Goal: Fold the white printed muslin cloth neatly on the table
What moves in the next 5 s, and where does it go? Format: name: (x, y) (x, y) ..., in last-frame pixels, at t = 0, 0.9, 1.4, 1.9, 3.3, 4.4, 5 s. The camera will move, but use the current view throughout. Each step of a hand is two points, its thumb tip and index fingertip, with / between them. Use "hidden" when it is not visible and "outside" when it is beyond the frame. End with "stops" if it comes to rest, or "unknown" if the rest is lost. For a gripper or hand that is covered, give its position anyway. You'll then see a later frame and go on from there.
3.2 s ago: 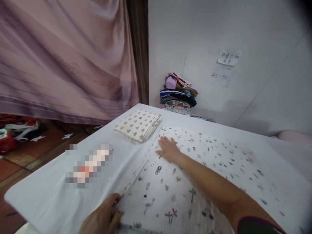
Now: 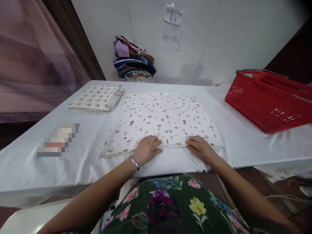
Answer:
left hand: (161, 149)/(160, 145) (162, 147)/(161, 148) (163, 148)/(161, 147) (160, 143)/(160, 144) (163, 141)/(163, 144) (164, 144)/(164, 146) (173, 147)/(172, 147)

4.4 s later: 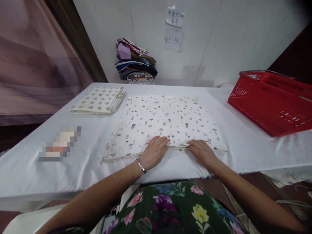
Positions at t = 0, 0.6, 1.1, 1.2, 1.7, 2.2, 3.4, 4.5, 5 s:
white muslin cloth with palm and flamingo print: (163, 121) (169, 123) (162, 123) (162, 123) (163, 121) (161, 121) stops
left hand: (167, 149)/(166, 150) (176, 152)/(174, 151) (175, 155)/(173, 155) (175, 156)/(173, 155) (172, 150)/(172, 150) (173, 147)/(175, 147) (183, 147)/(184, 146) (182, 149)/(183, 150) (184, 149)/(185, 146)

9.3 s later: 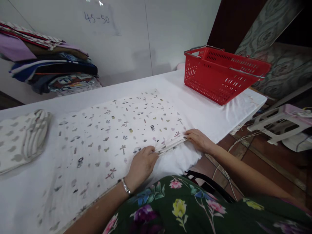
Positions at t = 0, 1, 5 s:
white muslin cloth with palm and flamingo print: (117, 138) (114, 138) (123, 121)
left hand: (156, 156)/(157, 158) (155, 154)/(154, 157) (58, 137)/(49, 138)
right hand: (189, 139)/(186, 140) (190, 139)/(184, 137) (165, 99)/(168, 96)

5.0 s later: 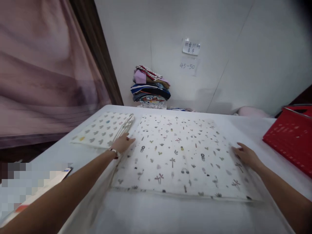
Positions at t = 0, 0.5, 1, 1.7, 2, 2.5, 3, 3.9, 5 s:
white muslin cloth with palm and flamingo print: (178, 148) (184, 154) (178, 156) (169, 166) stops
left hand: (135, 138)/(129, 135) (124, 171)/(118, 162) (116, 177)/(117, 174) (112, 190)/(113, 184) (112, 190)/(112, 186) (114, 193)/(113, 186) (113, 190)/(112, 185) (112, 194)/(113, 182) (107, 198)/(111, 182)
right hand: (233, 147)/(236, 144) (251, 179)/(251, 170) unknown

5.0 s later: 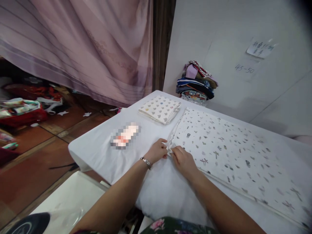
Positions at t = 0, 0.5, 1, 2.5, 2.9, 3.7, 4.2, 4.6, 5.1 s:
left hand: (167, 152)/(168, 143) (164, 148)/(166, 142) (173, 132)/(174, 133) (177, 127)/(175, 126) (181, 122)/(179, 122) (182, 118)/(179, 116) (183, 116)/(179, 116) (180, 123)/(176, 124) (176, 126)/(175, 126)

